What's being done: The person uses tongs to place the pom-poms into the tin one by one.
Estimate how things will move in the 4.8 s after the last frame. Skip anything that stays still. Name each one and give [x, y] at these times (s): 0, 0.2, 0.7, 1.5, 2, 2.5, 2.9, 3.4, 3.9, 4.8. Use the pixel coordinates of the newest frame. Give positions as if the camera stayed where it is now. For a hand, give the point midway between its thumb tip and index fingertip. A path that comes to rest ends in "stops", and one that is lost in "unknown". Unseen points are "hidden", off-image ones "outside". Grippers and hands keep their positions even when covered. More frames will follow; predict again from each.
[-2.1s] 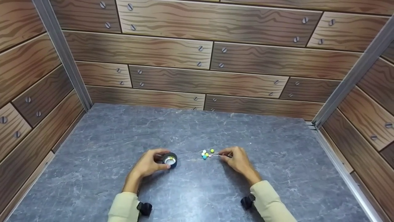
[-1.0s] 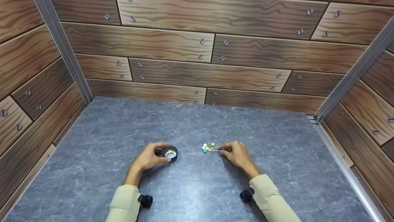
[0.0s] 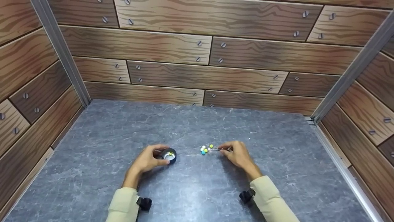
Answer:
small metal tongs: [220, 150] [218, 149] [214, 148] [204, 148] [195, 150] [186, 152] [183, 153] [185, 153] [193, 151] [210, 147]
small pale pink pom-pom: [209, 149] [207, 149] [203, 148] [192, 149] [184, 150] [174, 154] [172, 156] stops
right hand: [225, 151] [222, 151] [217, 151] [208, 151] [201, 152] [191, 154] [188, 155] [190, 154] [196, 153] [214, 150]

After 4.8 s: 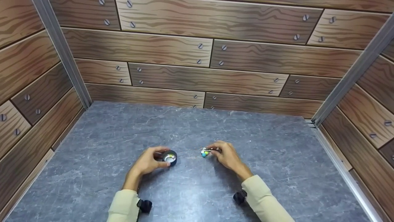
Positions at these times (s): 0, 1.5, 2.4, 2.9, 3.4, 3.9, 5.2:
small metal tongs: [211, 149] [217, 151] [218, 150] [213, 149] [201, 147] [190, 149] [191, 151]
yellow-green pom-pom: [206, 152] [206, 152] [207, 153] [202, 150] [190, 149] [178, 151] [168, 160]
right hand: [214, 152] [220, 153] [222, 152] [217, 150] [206, 149] [195, 151] [195, 152]

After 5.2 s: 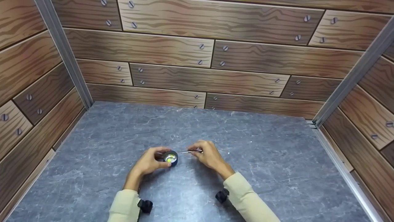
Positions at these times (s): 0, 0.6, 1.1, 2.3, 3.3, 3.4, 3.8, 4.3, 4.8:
small metal tongs: [192, 151] [205, 150] [213, 151] [218, 154] [221, 154] [220, 154] [219, 153] [216, 152] [216, 153]
right hand: [196, 153] [208, 152] [216, 153] [221, 156] [224, 156] [224, 155] [223, 154] [220, 154] [220, 155]

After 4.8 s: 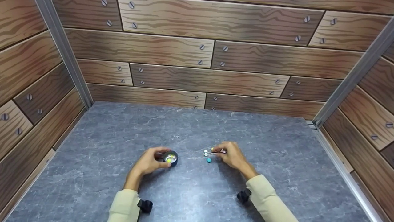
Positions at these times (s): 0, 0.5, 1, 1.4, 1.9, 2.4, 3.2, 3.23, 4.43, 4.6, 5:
small metal tongs: [215, 153] [220, 156] [222, 158] [222, 158] [224, 157] [223, 157] [202, 155] [201, 155] [191, 155] [193, 153] [206, 151]
blue pom-pom: [209, 160] [209, 160] [209, 160] [209, 160] [209, 160] [211, 160] [189, 158] [188, 158] [171, 160] stops
right hand: [220, 155] [223, 157] [225, 160] [226, 160] [227, 160] [227, 159] [206, 157] [205, 157] [194, 156] [197, 155] [208, 153]

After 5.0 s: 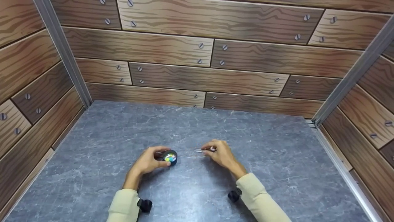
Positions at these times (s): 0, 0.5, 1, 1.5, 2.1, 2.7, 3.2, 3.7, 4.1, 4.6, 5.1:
small metal tongs: [206, 150] [220, 147] [223, 146] [223, 147] [223, 148] [224, 149] [224, 149] [221, 146] [216, 146] [208, 148] [202, 150]
yellow-green pom-pom: [212, 148] [212, 148] [212, 148] [212, 148] [212, 148] [213, 149] [213, 150] [211, 148] [205, 147] [197, 149] [191, 151]
right hand: [207, 152] [221, 150] [225, 148] [225, 149] [225, 149] [225, 151] [226, 151] [224, 149] [218, 149] [211, 151] [205, 153]

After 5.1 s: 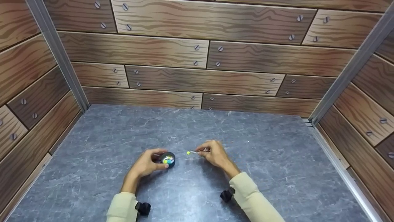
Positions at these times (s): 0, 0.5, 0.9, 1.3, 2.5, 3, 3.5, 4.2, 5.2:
small metal tongs: [199, 151] [193, 153] [190, 154] [187, 156] [183, 158] [183, 158] [185, 157] [190, 155] [213, 153]
yellow-green pom-pom: [188, 152] [182, 155] [179, 156] [175, 158] [172, 160] stops
right hand: [203, 154] [197, 155] [194, 156] [190, 158] [187, 160] [187, 160] [189, 159] [194, 157] [216, 155]

